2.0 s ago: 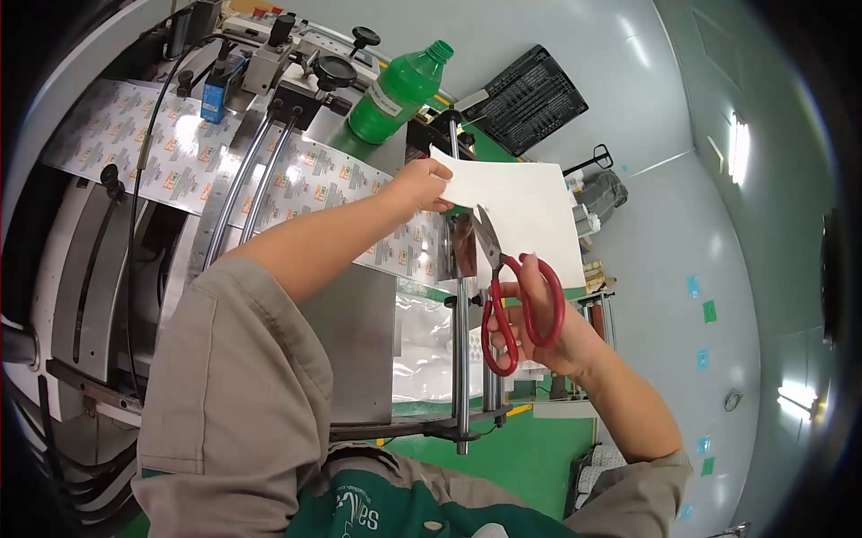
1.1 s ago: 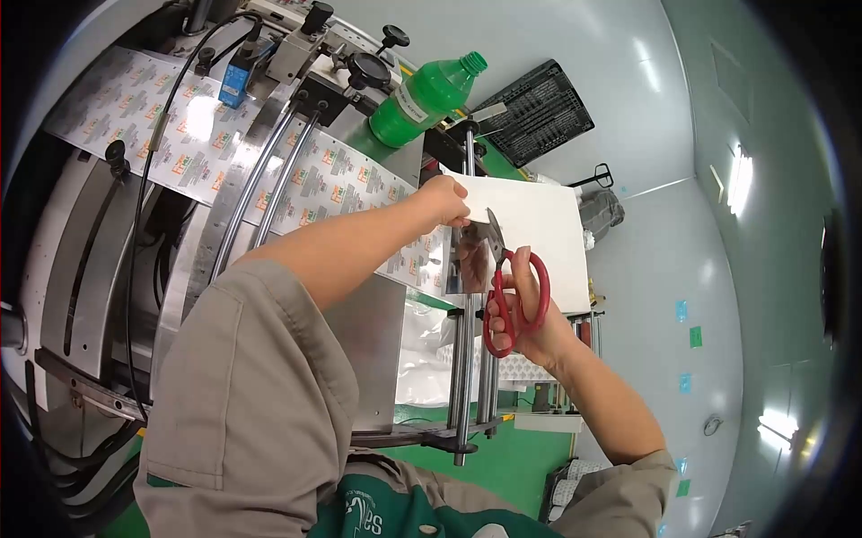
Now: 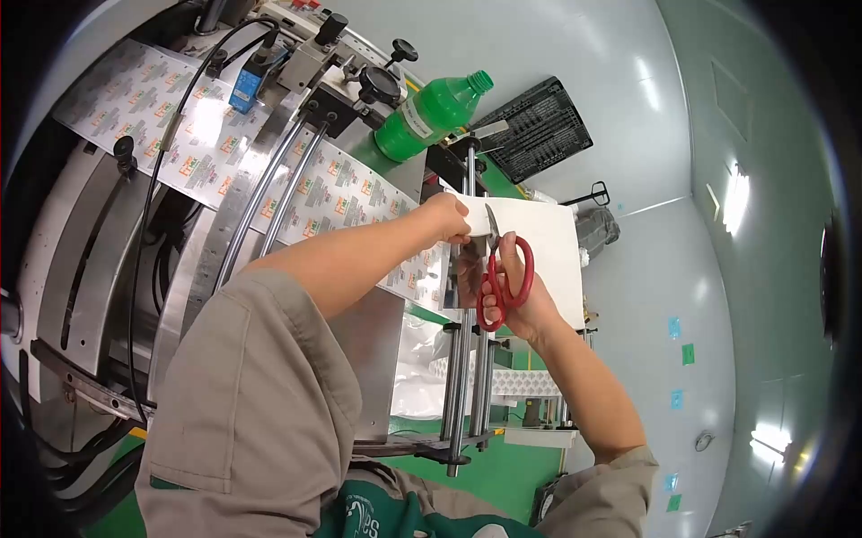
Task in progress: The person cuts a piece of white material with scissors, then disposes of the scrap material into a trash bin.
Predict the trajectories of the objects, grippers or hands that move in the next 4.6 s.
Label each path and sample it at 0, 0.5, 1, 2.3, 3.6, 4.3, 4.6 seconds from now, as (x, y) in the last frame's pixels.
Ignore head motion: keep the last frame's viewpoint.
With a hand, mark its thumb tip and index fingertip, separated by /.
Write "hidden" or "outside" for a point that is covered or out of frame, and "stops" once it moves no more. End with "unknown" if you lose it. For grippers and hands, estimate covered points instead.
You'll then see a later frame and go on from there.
red-handled scissors: (500, 261) (498, 247) (572, 257) (553, 347) (517, 349) (526, 382) (526, 398)
large white sheet: (541, 249) (543, 249) (525, 262) (554, 276) (539, 268) (531, 264) (545, 275)
small rectangular white scrap: (473, 215) (472, 216) (473, 193) (485, 263) (459, 257) (448, 247) (449, 282)
left hand: (472, 231)/(467, 216) (468, 232)/(466, 215) (455, 184)/(457, 182) (488, 241)/(493, 235) (465, 232)/(472, 218) (450, 220)/(473, 192) (448, 262)/(490, 225)
right hand: (516, 232)/(494, 283) (513, 212)/(492, 258) (598, 243)/(556, 256) (538, 341)/(546, 335) (513, 326)/(525, 328) (515, 378)/(519, 370) (517, 392)/(520, 384)

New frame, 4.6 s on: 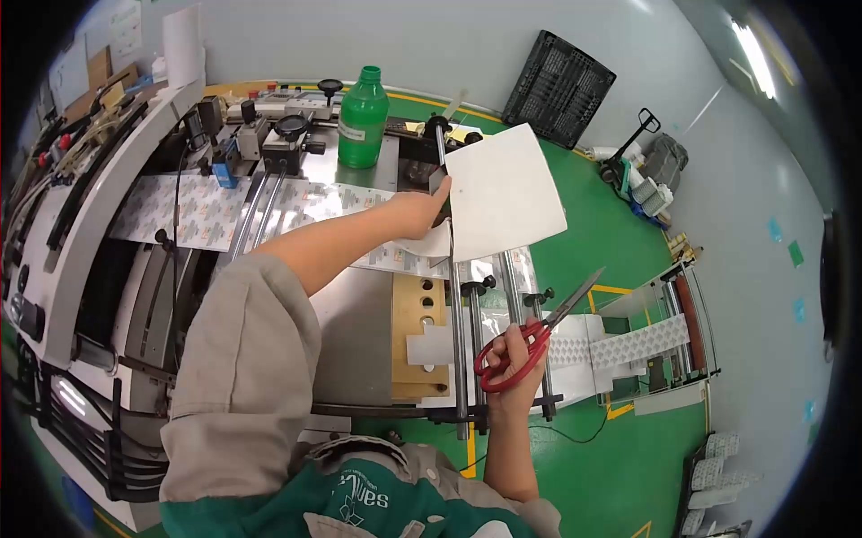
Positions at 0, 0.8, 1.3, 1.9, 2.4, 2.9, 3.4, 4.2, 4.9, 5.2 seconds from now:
red-handled scissors: (535, 335) (526, 350) (523, 351) (540, 362) (527, 359) (532, 358) (538, 361) (543, 380) (561, 397) (558, 386)
small rectangular white scrap: (428, 243) (418, 306) (404, 333) (427, 266) (423, 256) (424, 240) (403, 244) (386, 311) (425, 298) (429, 306)
left hand: (417, 226)/(446, 177) (425, 274)/(452, 221) (420, 315)/(448, 284) (432, 248)/(448, 202) (424, 223)/(451, 194) (436, 189)/(445, 172) (439, 191)/(451, 171) (441, 270)/(446, 256) (482, 242)/(470, 223) (470, 251)/(466, 240)
right hand: (515, 329)/(528, 321) (505, 348)/(518, 336) (501, 348)/(514, 335) (518, 361)/(532, 350) (507, 356)/(518, 345) (513, 356)/(524, 348) (519, 360)/(527, 351) (528, 382)/(530, 368) (548, 411)/(552, 387) (548, 406)/(548, 380)

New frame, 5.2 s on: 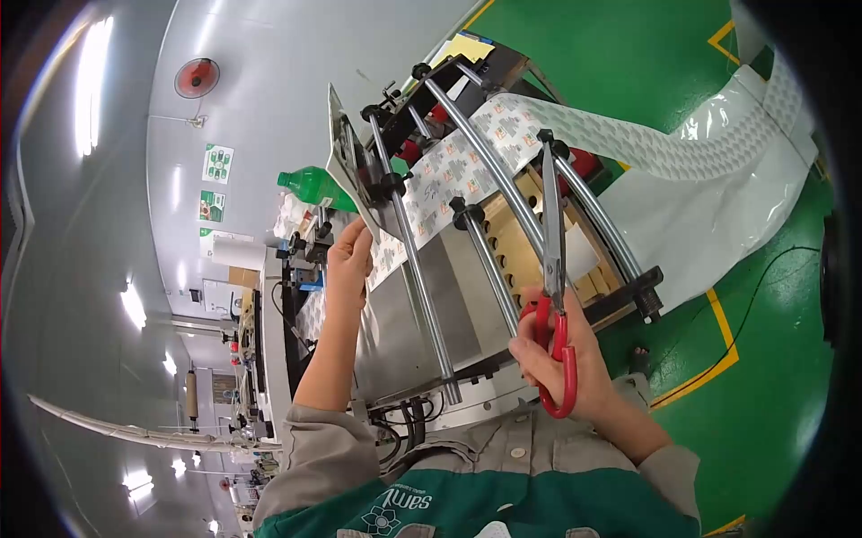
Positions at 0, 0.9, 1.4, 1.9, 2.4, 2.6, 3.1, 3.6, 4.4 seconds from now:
red-handled scissors: (554, 296) (545, 270) (519, 284) (523, 288) (512, 285) (498, 262) (307, 60) (283, 90) (282, 96)
large white sheet: (346, 157) (346, 157) (346, 157) (358, 156) (368, 147) (324, 179) (305, 188) (326, 156) (334, 164)
small rectangular white scrap: (348, 309) (361, 327) (342, 293) (396, 239) (395, 223) (359, 261) (365, 290) (391, 288) (391, 298)
left hand: (369, 230)/(374, 218) (370, 246)/(367, 223) (318, 235)/(337, 230) (360, 189)/(361, 173) (360, 172)/(362, 162) (338, 201)/(342, 176) (362, 239)/(339, 188) (360, 207)/(363, 197) (358, 210)/(364, 198)
right hand: (515, 346)/(527, 297) (510, 318)/(518, 277) (501, 307)/(506, 276) (503, 303)/(514, 277) (499, 292)/(503, 274) (488, 287)/(502, 253) (358, 37)/(250, 56) (300, 27)/(244, 79) (287, 66)/(272, 69)

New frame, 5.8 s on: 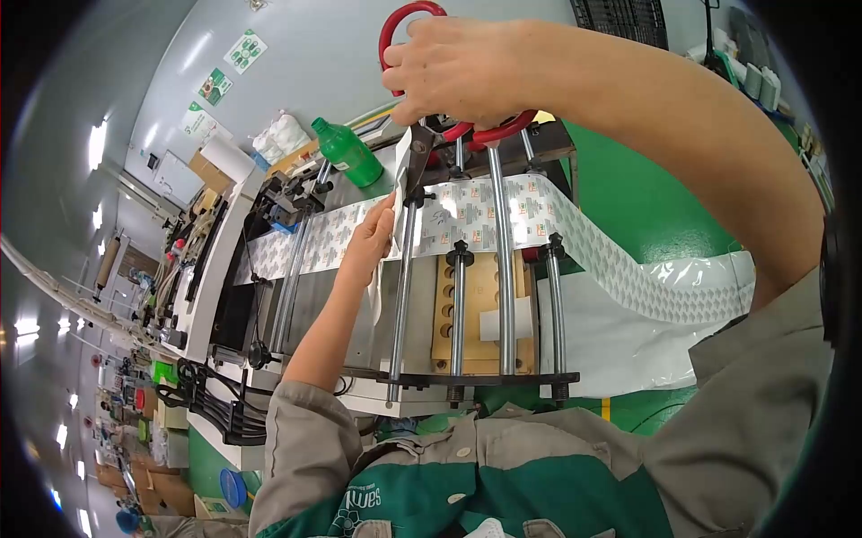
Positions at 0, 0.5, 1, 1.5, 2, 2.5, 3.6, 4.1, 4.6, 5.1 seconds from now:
red-handled scissors: (428, 130) (425, 138) (423, 148) (422, 162) (416, 171) (415, 178) (400, 192) (380, 118) (378, 133) (386, 215)
large white sheet: (401, 172) (399, 178) (395, 182) (394, 186) (390, 193) (389, 196) (423, 123) stops
small rectangular white scrap: (376, 292) (378, 293) (378, 294) (377, 295) (376, 297) (376, 293) (361, 286) (353, 282) stops
left hand: (390, 211)/(396, 199) (390, 212)/(395, 200) (388, 212)/(393, 202) (389, 212)/(394, 203) (389, 214)/(391, 204) (389, 215)/(396, 205) (361, 204)/(388, 209) (359, 195)/(394, 204) (364, 203)/(385, 190) (361, 211)/(372, 187)
right hand: (469, 113)/(425, 110) (457, 117)/(423, 118) (431, 122)/(424, 126) (426, 137)/(419, 142) (419, 145)/(411, 148) (412, 153)/(403, 154) (404, 171)/(395, 169) (414, 186)/(417, 183) (409, 200)/(401, 195) (398, 197)/(383, 195)

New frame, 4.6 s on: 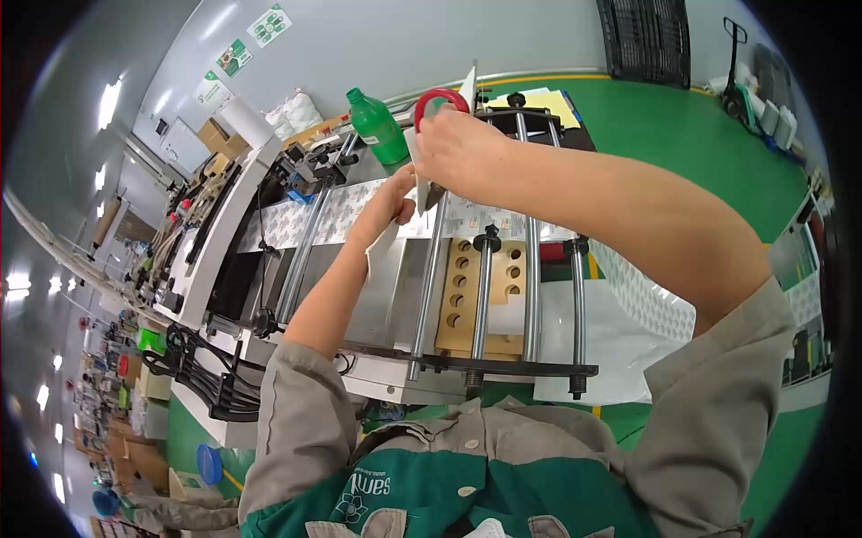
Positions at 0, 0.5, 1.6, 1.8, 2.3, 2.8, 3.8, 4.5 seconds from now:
red-handled scissors: (439, 101) (435, 184) (428, 227) (418, 271) (465, 181) (499, 259) (506, 302) (487, 316)
large white sheet: (467, 91) (467, 91) (467, 91) (467, 91) (479, 129) (502, 127) (476, 133) (454, 137)
small rectangular white scrap: (380, 252) (380, 258) (401, 247) (413, 246) (439, 226) (450, 193) (435, 223) (417, 248)
narrow white strip: (418, 168) (418, 168) (366, 153) (378, 166) (415, 141) (435, 117) (413, 130) (434, 163)
left hand: (406, 172)/(426, 163) (404, 179)/(414, 159) (382, 170)/(396, 175) (399, 178)/(409, 174) (433, 165)/(439, 155) (441, 143)/(446, 136) (422, 150)/(428, 140) (424, 191)/(431, 170)
right hand: (461, 172)/(452, 166) (451, 167)/(435, 163) (455, 231)/(422, 209) (445, 298)/(414, 256) (450, 213)/(474, 180) (481, 280)/(505, 255) (492, 314)/(510, 299) (473, 328)/(487, 311)

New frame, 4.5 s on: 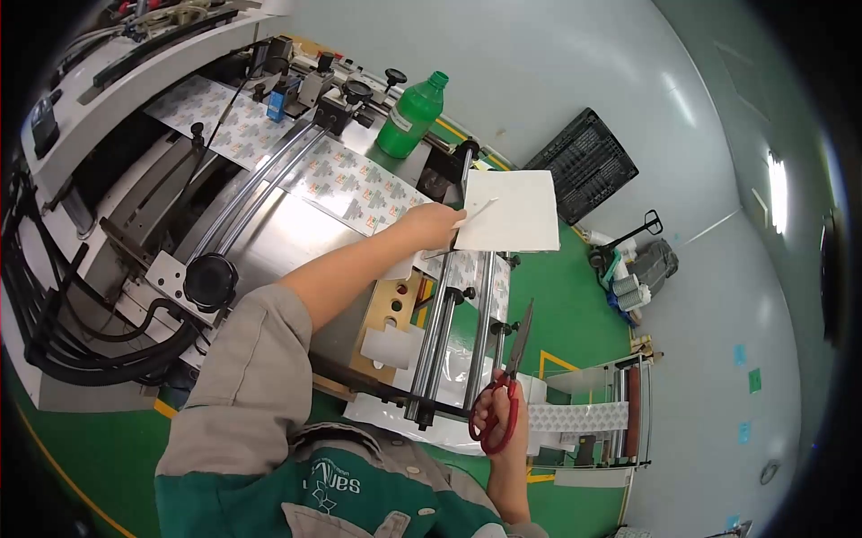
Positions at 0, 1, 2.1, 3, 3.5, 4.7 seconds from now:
red-handled scissors: (508, 381) (541, 392) (547, 411) (535, 408) (532, 420) (524, 408)
small rectangular white scrap: (399, 268) (521, 431) (536, 424) (504, 410) (498, 419) (486, 409)
narrow white strip: (474, 213) (545, 383) (558, 391) (539, 379) hidden (520, 376)
left hand: (451, 229)/(461, 212) (540, 355)/(551, 361) (550, 417)/(545, 396) (475, 218)/(467, 210) (474, 185)/(472, 175) (482, 216)/(473, 180)
right hand: (499, 388)/(497, 374) (514, 426)/(518, 388) (532, 429)/(541, 397) (512, 418)/(519, 393) (507, 424)/(519, 401) (496, 415)/(505, 392)

